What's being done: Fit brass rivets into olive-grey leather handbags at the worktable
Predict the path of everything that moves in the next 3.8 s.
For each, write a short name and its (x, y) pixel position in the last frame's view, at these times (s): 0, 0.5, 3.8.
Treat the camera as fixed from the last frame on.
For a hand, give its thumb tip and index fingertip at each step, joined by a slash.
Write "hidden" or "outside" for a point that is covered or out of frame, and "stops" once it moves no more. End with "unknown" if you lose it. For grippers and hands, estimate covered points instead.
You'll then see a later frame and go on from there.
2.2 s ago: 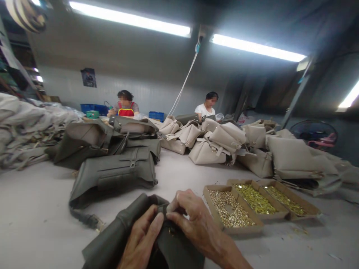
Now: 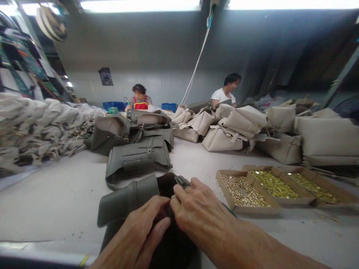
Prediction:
olive-grey leather handbag: (149, 224) (149, 227) (218, 111)
olive-grey leather handbag: (139, 158) (139, 158) (131, 152)
left hand: (167, 217)/(174, 206) (144, 266)/outside (151, 197)/(155, 192)
right hand: (185, 227)/(176, 214) (159, 220)/(161, 212) (152, 166)/(141, 154)

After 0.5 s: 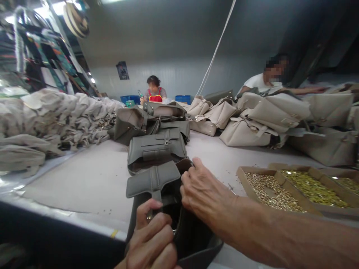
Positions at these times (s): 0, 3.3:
olive-grey leather handbag: (171, 217) (244, 100)
olive-grey leather handbag: (157, 149) (149, 141)
left hand: (174, 257)/(166, 264) (169, 188)/(173, 184)
right hand: (180, 212)/(182, 204) (169, 158)/(158, 146)

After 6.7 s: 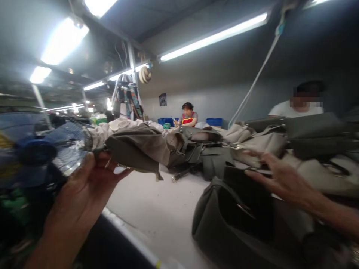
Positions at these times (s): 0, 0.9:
olive-grey leather handbag: (247, 224) (286, 251)
grey zippered inner pouch: (143, 148) (268, 161)
left hand: (93, 151)/(101, 157) (313, 210)/(319, 217)
right hand: (247, 171)/(244, 156) (294, 166)/(279, 174)

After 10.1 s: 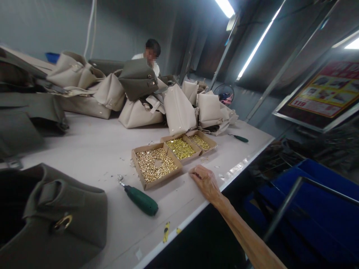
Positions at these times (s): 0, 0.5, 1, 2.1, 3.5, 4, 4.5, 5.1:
olive-grey leather handbag: (50, 217) (3, 238) outside hidden hidden hidden outside outside
right hand: (192, 173)/(189, 175) (190, 172)/(190, 176) (155, 143)/(158, 146) unknown

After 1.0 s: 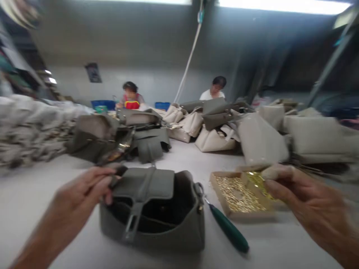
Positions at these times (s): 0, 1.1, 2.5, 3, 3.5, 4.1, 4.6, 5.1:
olive-grey leather handbag: (153, 209) (124, 207) (143, 217) (155, 213) (152, 213) (157, 211) (156, 211) (157, 205)
left hand: (112, 177)/(114, 174) (84, 179)/(93, 179) (99, 180)/(106, 176) (91, 189)/(103, 174) (95, 183)/(95, 170) (101, 185)/(105, 168) (101, 181)/(103, 175) (105, 171)/(109, 176)
right hand: (263, 180)/(263, 183) (86, 177)/(99, 182) (99, 173)/(108, 175) (110, 176)/(112, 177) (96, 187)/(104, 190) (107, 185)/(113, 182) (106, 178)/(113, 179) (111, 187)/(111, 190)

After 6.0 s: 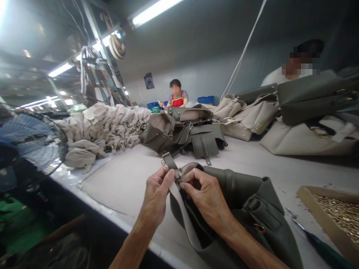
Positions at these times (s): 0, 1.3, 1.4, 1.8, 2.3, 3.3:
olive-grey leather handbag: (233, 220) (233, 221) (236, 224) (234, 224) (244, 226) (251, 247)
left hand: (177, 169)/(178, 171) (180, 175)/(180, 180) (180, 175)/(180, 180) (183, 181)/(183, 173) (204, 148)/(205, 140) (250, 174)/(253, 202)
right hand: (182, 184)/(185, 188) (180, 179)/(190, 182) (180, 178)/(190, 182) (186, 186)/(191, 182) (328, 123)/(311, 131) (272, 207)/(253, 185)

